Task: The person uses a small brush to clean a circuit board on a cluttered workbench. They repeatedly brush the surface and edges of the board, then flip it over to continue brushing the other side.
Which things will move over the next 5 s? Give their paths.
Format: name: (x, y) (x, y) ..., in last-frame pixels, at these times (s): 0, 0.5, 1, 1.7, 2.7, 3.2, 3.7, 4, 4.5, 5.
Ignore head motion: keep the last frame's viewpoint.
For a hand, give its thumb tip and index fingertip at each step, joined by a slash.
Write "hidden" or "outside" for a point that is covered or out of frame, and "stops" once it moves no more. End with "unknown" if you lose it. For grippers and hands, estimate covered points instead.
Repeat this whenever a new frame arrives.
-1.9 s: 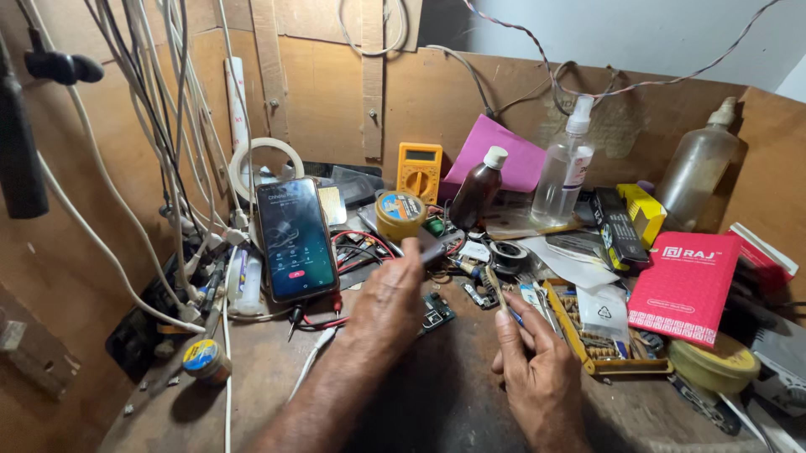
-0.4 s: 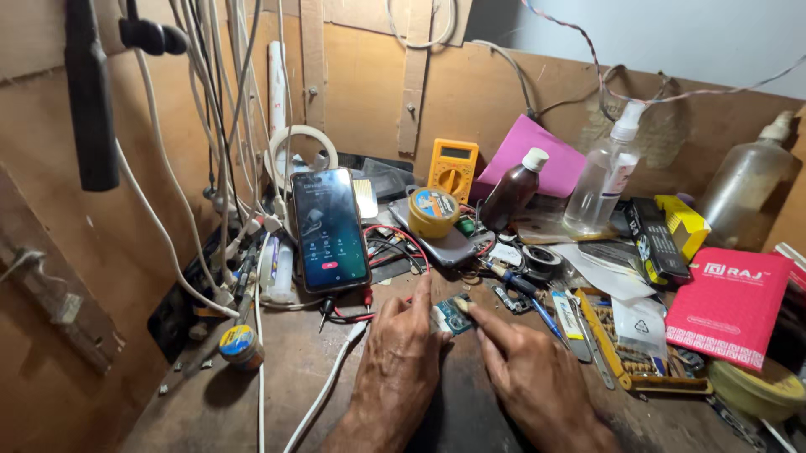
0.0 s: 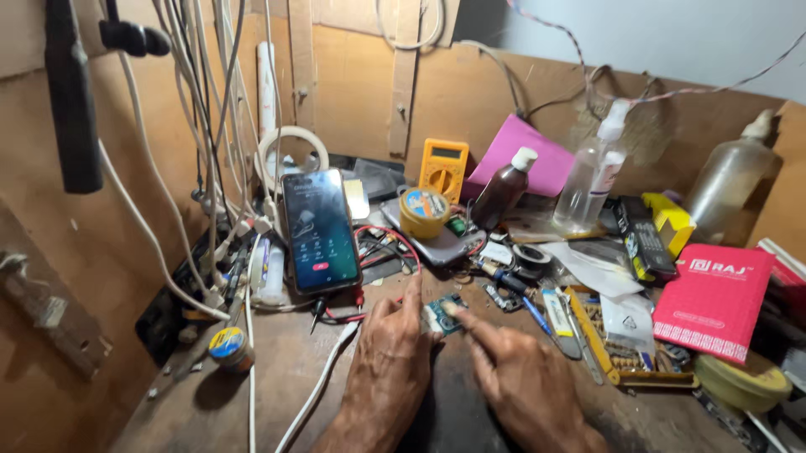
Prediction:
small toothbrush: (458, 317) (464, 313) (464, 311) (464, 313) (477, 324) (473, 327) (460, 323) (459, 322) (476, 329) (499, 323)
right hand: (468, 345)/(451, 300) (469, 335)/(460, 298) (467, 330)/(464, 295) (469, 336)/(462, 300) (483, 340)/(474, 308) (480, 344)/(472, 313) (472, 349)/(459, 310) (467, 350)/(451, 308) (484, 355)/(474, 320) (500, 333)/(497, 304)

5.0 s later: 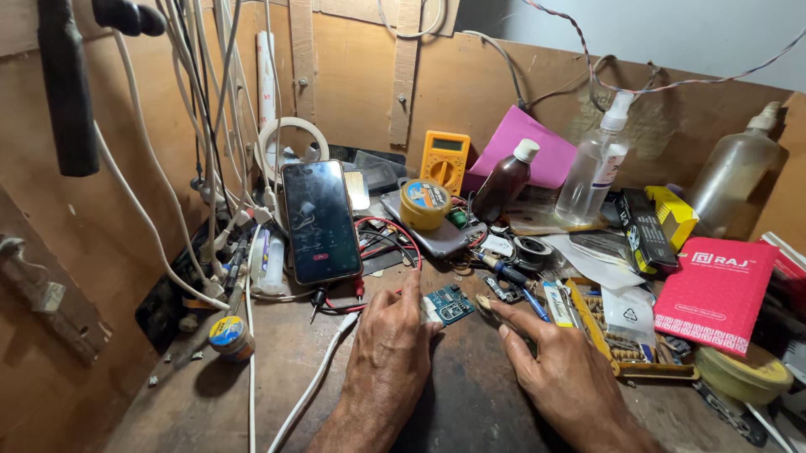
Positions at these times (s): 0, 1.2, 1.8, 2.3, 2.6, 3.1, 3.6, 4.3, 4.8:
small toothbrush: (496, 317) (484, 306) (478, 306) (485, 304) (481, 305) (483, 306) (483, 306) (485, 306) (483, 313)
right hand: (497, 327)/(494, 298) (486, 320)/(478, 293) (477, 321)/(472, 292) (485, 317)/(479, 285) (486, 322)/(477, 285) (484, 325)/(480, 293) (482, 322)/(479, 289) (484, 323)/(483, 291) (486, 329)/(476, 306)

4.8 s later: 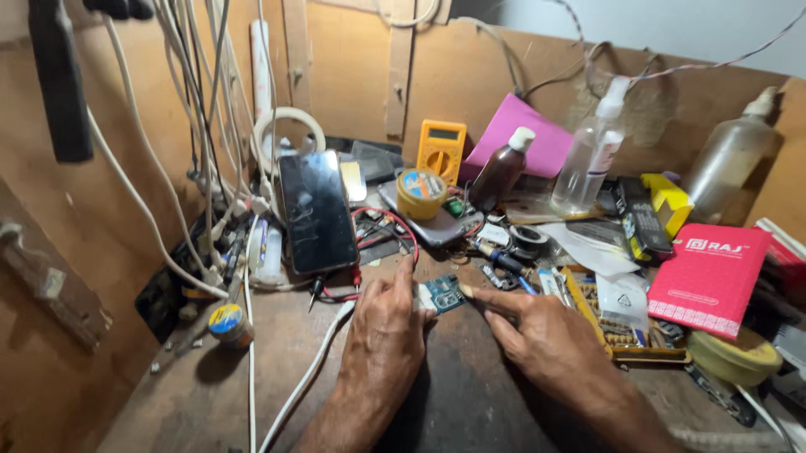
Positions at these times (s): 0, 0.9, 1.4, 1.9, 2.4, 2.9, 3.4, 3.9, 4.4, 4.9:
small toothbrush: (481, 302) (485, 301) (496, 297) (458, 304) (482, 306) (455, 302) (459, 302) (458, 303) (457, 303) (484, 302)
right hand: (483, 317)/(474, 295) (486, 315)/(482, 291) (497, 311)/(493, 288) (462, 323)/(457, 290) (477, 317)/(469, 287) (458, 327)/(451, 297) (458, 320)/(450, 293) (457, 323)/(450, 291) (460, 324)/(450, 292) (478, 311)/(475, 270)

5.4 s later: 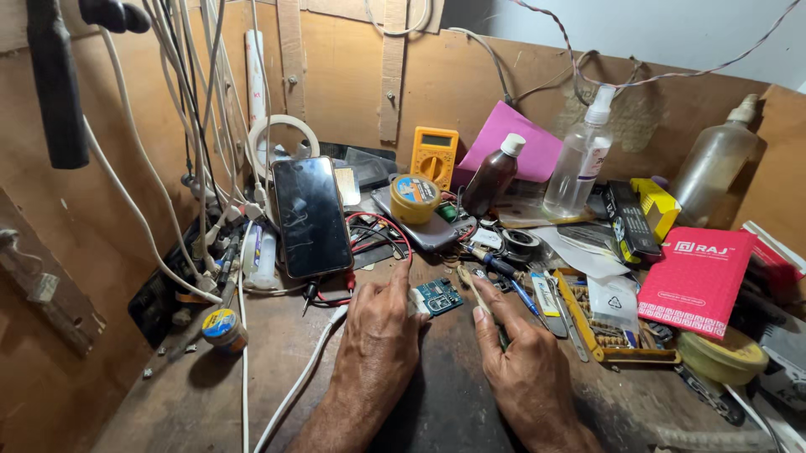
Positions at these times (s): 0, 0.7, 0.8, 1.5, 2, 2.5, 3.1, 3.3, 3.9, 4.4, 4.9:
small toothbrush: (484, 306) (487, 305) (485, 305) (446, 283) (439, 277) (438, 275) (459, 318) (464, 295) (454, 312) (437, 303) (429, 303)
left hand: (420, 322)/(401, 262) (424, 312)/(404, 255) (423, 309)/(405, 254) (422, 307)/(401, 254) (424, 315)/(403, 257) (424, 315)/(401, 257) (424, 315)/(404, 259) (425, 312)/(404, 254) (422, 314)/(403, 260) (420, 313)/(404, 261) (410, 309)/(400, 261)
right hand: (477, 314)/(477, 274) (480, 310)/(479, 270) (478, 312)/(478, 268) (446, 311)/(433, 276) (449, 299)/(438, 272) (447, 296)/(437, 269) (462, 331)/(446, 307) (466, 307)/(451, 280) (457, 329)/(447, 301) (450, 331)/(441, 301) (447, 337)/(437, 299)

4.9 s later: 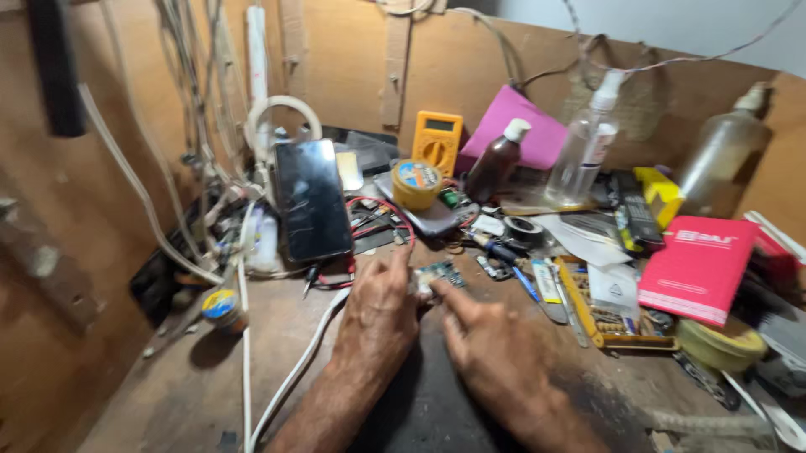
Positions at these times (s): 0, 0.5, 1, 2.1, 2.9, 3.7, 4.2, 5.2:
small toothbrush: (433, 287) (435, 291) (450, 281) (461, 296) (460, 293) (446, 290) (450, 279) (439, 290)
left hand: (414, 293)/(405, 244) (425, 292)/(406, 240) (427, 300)/(406, 249) (432, 296)/(411, 242) (428, 299)/(408, 247) (425, 296)/(406, 247) stops
right hand: (450, 320)/(441, 284) (449, 314)/(438, 280) (458, 306)/(450, 277) (471, 315)/(462, 280) (466, 318)/(460, 285) (452, 309)/(439, 279) (454, 301)/(447, 274) (449, 307)/(441, 285)

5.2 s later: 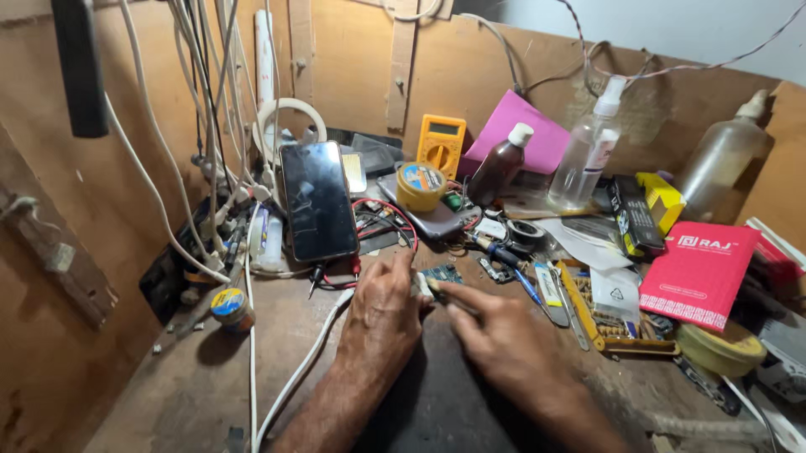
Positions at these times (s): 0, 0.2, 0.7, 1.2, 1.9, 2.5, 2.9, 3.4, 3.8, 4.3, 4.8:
small toothbrush: (443, 296) (511, 296) (516, 318) (508, 308) (545, 337) (545, 337) (545, 337) (545, 337) (545, 337) (523, 318) (520, 284)
right hand: (453, 313)/(445, 291) (499, 297)/(498, 264) (507, 324)/(519, 311) (488, 313)/(497, 271) (438, 338)/(443, 287) (444, 331)/(452, 287) (443, 332)/(448, 292) (451, 327)/(453, 291) (456, 326)/(451, 293) (517, 313)/(529, 310) (522, 294)/(528, 297)

